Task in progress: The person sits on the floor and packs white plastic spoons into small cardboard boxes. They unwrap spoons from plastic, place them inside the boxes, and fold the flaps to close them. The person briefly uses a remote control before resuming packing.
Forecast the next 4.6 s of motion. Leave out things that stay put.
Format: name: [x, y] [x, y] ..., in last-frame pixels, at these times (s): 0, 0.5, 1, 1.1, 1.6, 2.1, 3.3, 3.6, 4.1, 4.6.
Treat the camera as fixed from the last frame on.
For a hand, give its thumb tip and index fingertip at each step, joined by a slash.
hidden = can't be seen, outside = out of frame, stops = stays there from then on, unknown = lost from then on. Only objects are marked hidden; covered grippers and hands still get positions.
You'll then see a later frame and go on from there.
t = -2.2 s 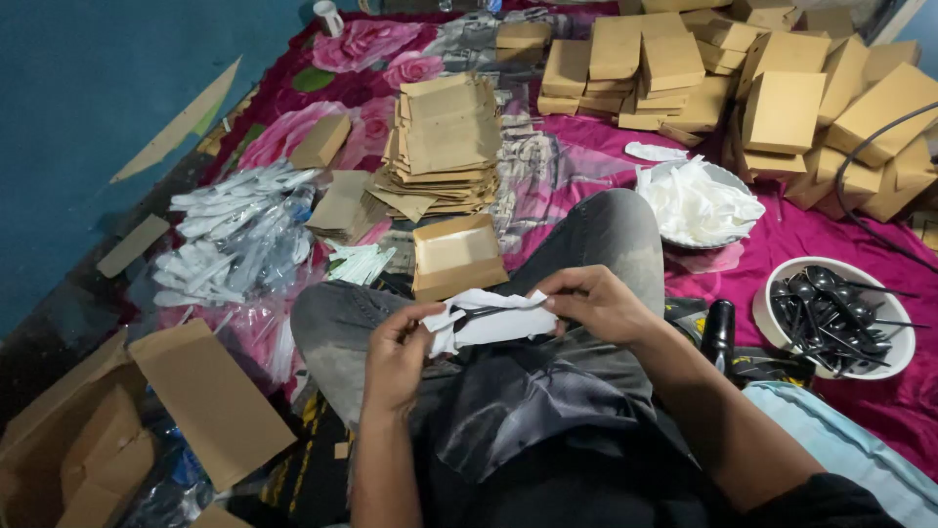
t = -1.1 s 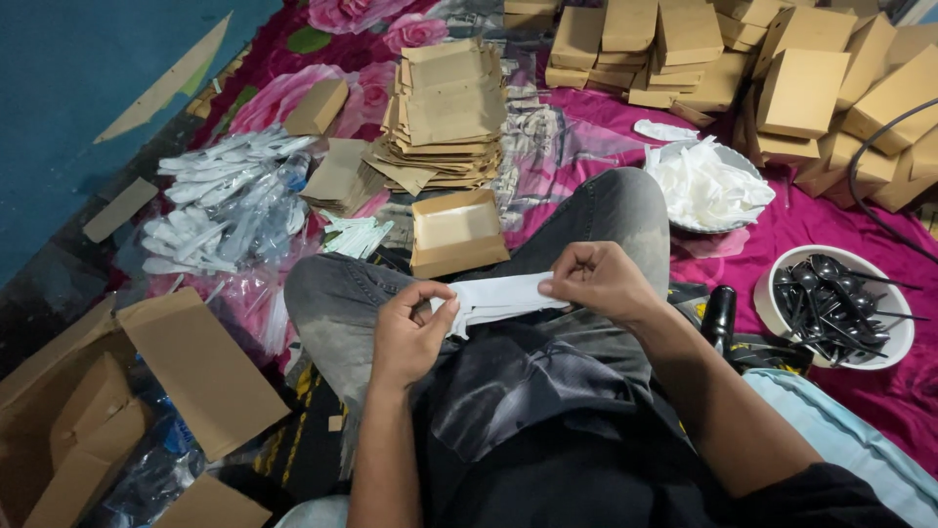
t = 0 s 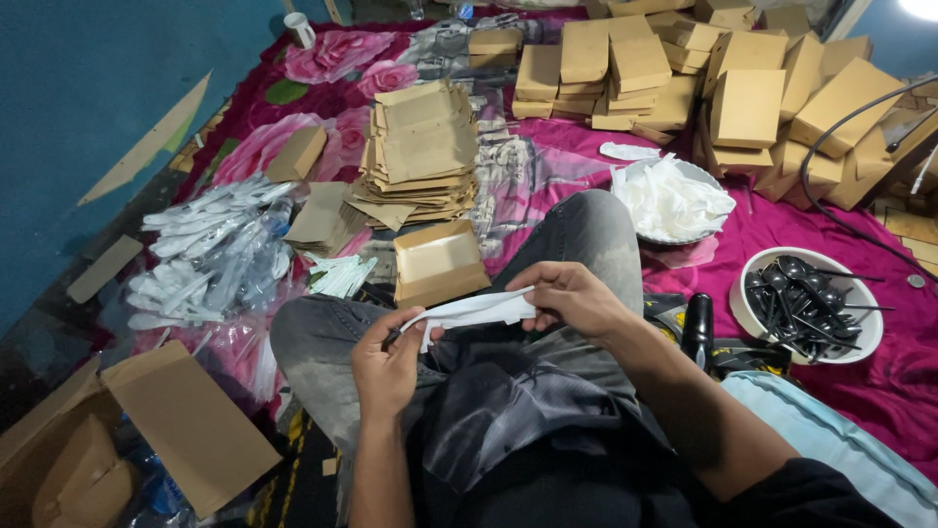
left hand: [422, 323]/[419, 308] [422, 324]/[418, 307] [433, 329]/[423, 314] [430, 322]/[426, 315] [435, 331]/[418, 310] [448, 337]/[435, 314] [407, 322]/[394, 301] [411, 326]/[400, 309] [422, 323]/[426, 314] [420, 319]/[418, 308]
right hand: [526, 296]/[512, 287] [522, 302]/[515, 294] [517, 301]/[516, 287] [519, 302]/[516, 289] [520, 301]/[517, 292] [521, 301]/[522, 297] [513, 323]/[512, 312] [513, 321]/[512, 309] [514, 312]/[513, 303] [510, 318]/[512, 307]

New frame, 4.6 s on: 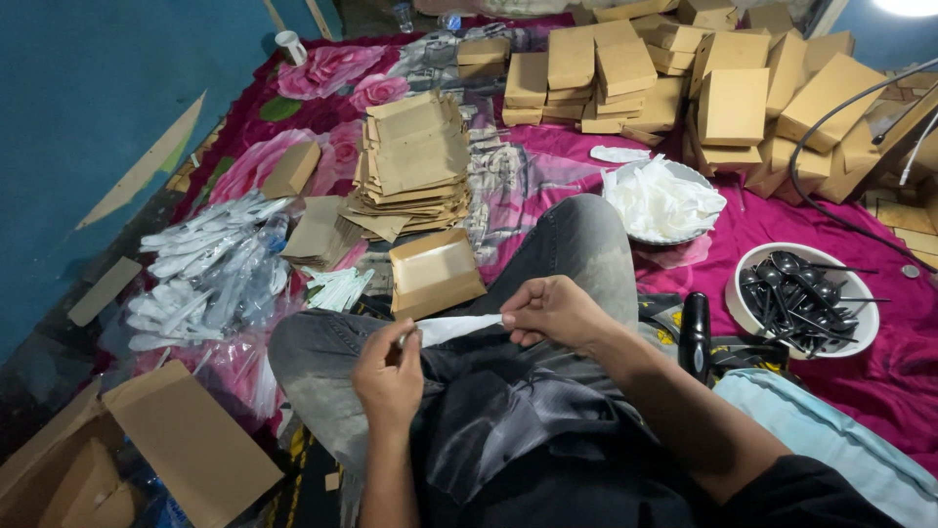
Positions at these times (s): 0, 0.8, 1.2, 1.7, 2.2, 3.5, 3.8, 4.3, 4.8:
spoon wrapped in white napkin: [454, 327] [455, 330] [408, 224] [401, 218] [408, 188] [410, 165] [410, 150] [383, 179] [384, 189]
clear plastic sleeve: hidden hidden hidden hidden hidden hidden [258, 234] [436, 223] [427, 214]
left hand: [414, 327]/[412, 316] [416, 340]/[417, 322] [372, 234]/[375, 223] [268, 273]/[254, 258] [216, 375]/[207, 366] [228, 291]/[218, 288] [271, 233]/[265, 230] [441, 231]/[451, 216] [421, 217]/[429, 212]
right hand: [503, 322]/[505, 312] [504, 320]/[505, 309] [458, 213]/[461, 205] [444, 203]/[446, 199] [443, 176]/[445, 177] [450, 161]/[452, 156] [452, 149]/[457, 148] [427, 182]/[430, 182] [426, 192]/[432, 191]

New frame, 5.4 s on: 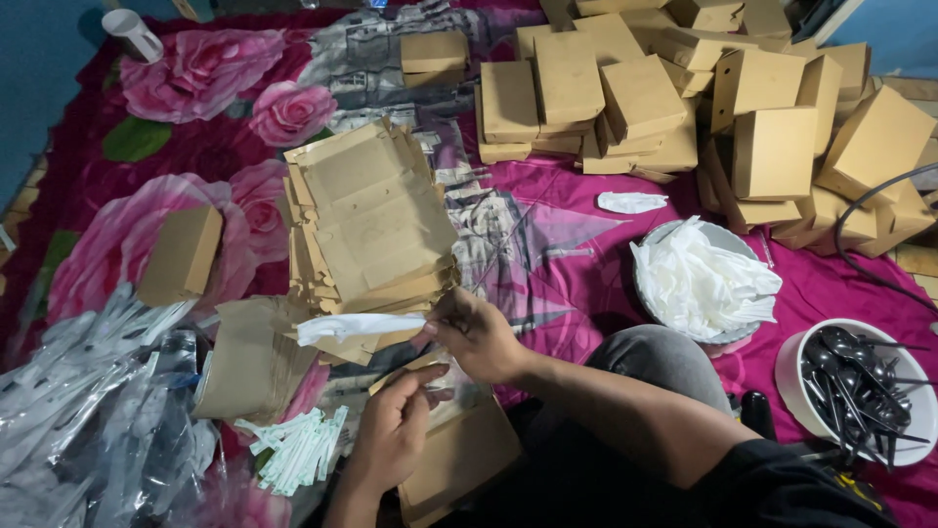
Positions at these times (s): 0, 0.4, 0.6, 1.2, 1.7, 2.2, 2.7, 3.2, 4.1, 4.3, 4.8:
spoon wrapped in white napkin: [361, 326] [355, 340] [356, 343] [368, 312] [371, 308] [391, 266] [414, 285] [413, 310] [409, 330] [410, 340] [414, 357]
clear plastic sleeve: [437, 375] [443, 382] [442, 384] [402, 379] [368, 361] [360, 363] [352, 365] [359, 360] [367, 358] [367, 362] [387, 379]
left hand: [424, 390]/[449, 372] [454, 397]/[455, 377] [444, 396]/[450, 379] [424, 379]/[404, 353] [387, 374]/[377, 361] [370, 355]/[361, 349] [347, 354]/[328, 340] [359, 374]/[340, 348] [367, 377]/[356, 351] [367, 377]/[359, 352] [389, 382]/[384, 362]
right hand: [425, 325]/[432, 324] [430, 336]/[432, 332] [427, 339]/[430, 337] [437, 318]/[444, 319] [440, 316]/[444, 315] [467, 281]/[461, 280] [479, 269]/[480, 256] [474, 289]/[469, 282] [470, 306]/[465, 298] [468, 310]/[462, 300] [459, 327]/[456, 319]

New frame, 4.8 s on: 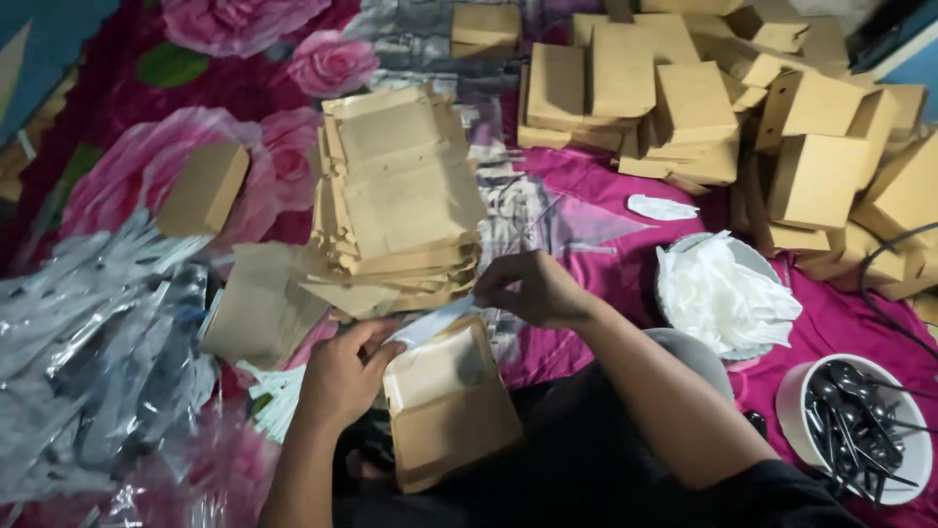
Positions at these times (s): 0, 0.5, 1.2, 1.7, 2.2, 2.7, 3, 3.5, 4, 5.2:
spoon wrapped in white napkin: [429, 326] [421, 333] [425, 343] [422, 338] [421, 337] [421, 342] [418, 355] [416, 352] [410, 367] [402, 297]
clear plastic sleeve: [399, 343] [394, 352] [404, 360] [407, 351] [412, 345] [415, 347] [418, 355] [419, 346] [417, 354] [412, 293]
left hand: [400, 346]/[398, 326] [418, 359]/[404, 315] [423, 362]/[415, 351] [418, 355]/[410, 343] [417, 353]/[410, 343] [420, 354]/[414, 342] [427, 353]/[418, 342] [424, 349]/[412, 338] [431, 348]/[418, 334] [358, 321]/[357, 306]
right hand: [479, 302]/[477, 294] [475, 297]/[472, 287] [462, 317]/[464, 311] [467, 307]/[460, 301] [471, 299]/[470, 292] [467, 300]/[469, 295] [456, 311]/[458, 305] [454, 322]/[446, 311] [453, 335]/[441, 316] [471, 281]/[473, 267]

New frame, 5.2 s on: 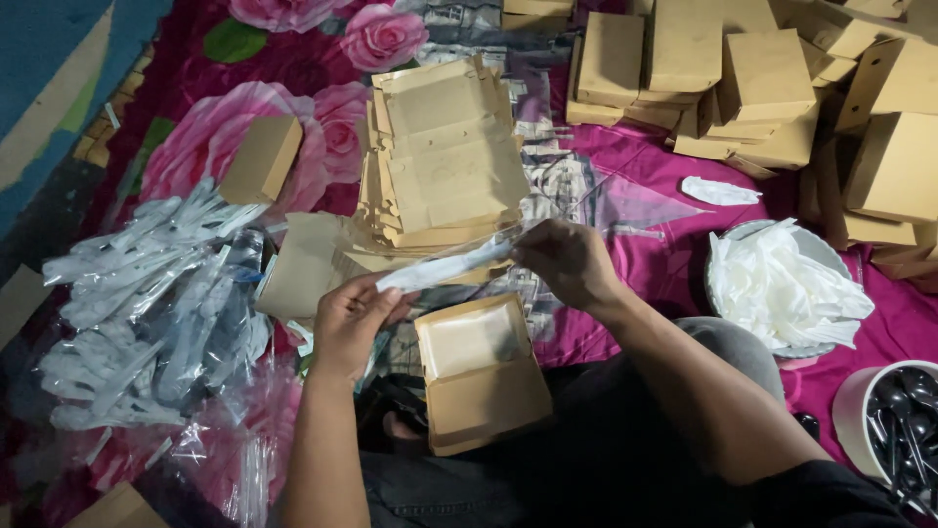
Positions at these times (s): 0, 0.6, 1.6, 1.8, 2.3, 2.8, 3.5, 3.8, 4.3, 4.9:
spoon wrapped in white napkin: [441, 268] [422, 270] [316, 276] [319, 281] [297, 285] [159, 333] [174, 307] [180, 307] [212, 303] [264, 284]
clear plastic sleeve: [451, 265] [434, 269] [334, 276] [336, 284] [311, 287] [179, 328] [193, 309] [199, 308] [231, 304] [280, 286]
paper-wrapped toothpick: hidden hidden hidden hidden hidden hidden hidden hidden [346, 325] [389, 249]
left hand: [399, 289]/[398, 275] [369, 277]/[366, 274] [331, 275]/[320, 264] [329, 278]/[322, 274] [314, 287]/[295, 271] [160, 329]/[152, 327] [169, 305]/[175, 296] [175, 306]/[176, 299] [210, 299]/[206, 300] [268, 278]/[250, 275]
right hand: [510, 257]/[513, 243] [496, 273]/[507, 263] [655, 349]/[675, 363] [707, 443]/[698, 401] [740, 483]/[735, 506] [630, 386]/[624, 361] [353, 335]/[359, 334] [345, 342]/[353, 338] [363, 315]/[361, 316] [409, 259]/[410, 251]

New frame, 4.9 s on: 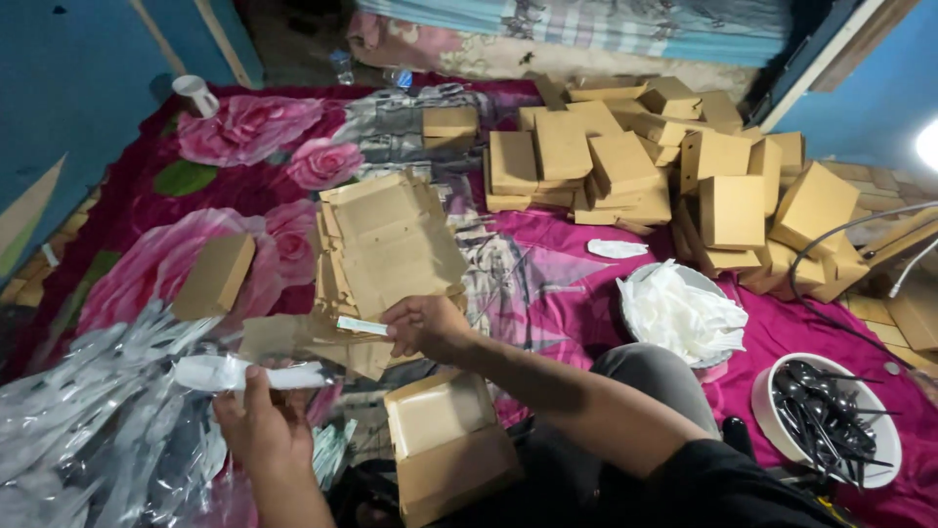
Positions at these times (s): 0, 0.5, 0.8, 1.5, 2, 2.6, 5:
spoon wrapped in white napkin: [249, 375] [252, 379] [256, 377] [255, 379] [254, 378] [255, 377] [271, 365]
clear plastic sleeve: [265, 375] [273, 378] [275, 376] [271, 375] [270, 376] [271, 375] [284, 365]
paper-wrapped toothpick: [365, 326] [400, 337] [403, 334] [406, 334] [406, 337] [403, 349] hidden
left hand: [255, 368]/[235, 370] [259, 372]/[252, 373] [269, 369]/[250, 369] [273, 370]/[260, 362] [273, 368]/[259, 360] [273, 368]/[263, 361] [290, 362]/[275, 354]
right hand: [385, 332]/[384, 325] [437, 339]/[428, 333] [436, 338]/[436, 334] [438, 336]/[437, 333] [439, 336]/[439, 333] [436, 345]/[436, 339] [778, 386]/[745, 379]

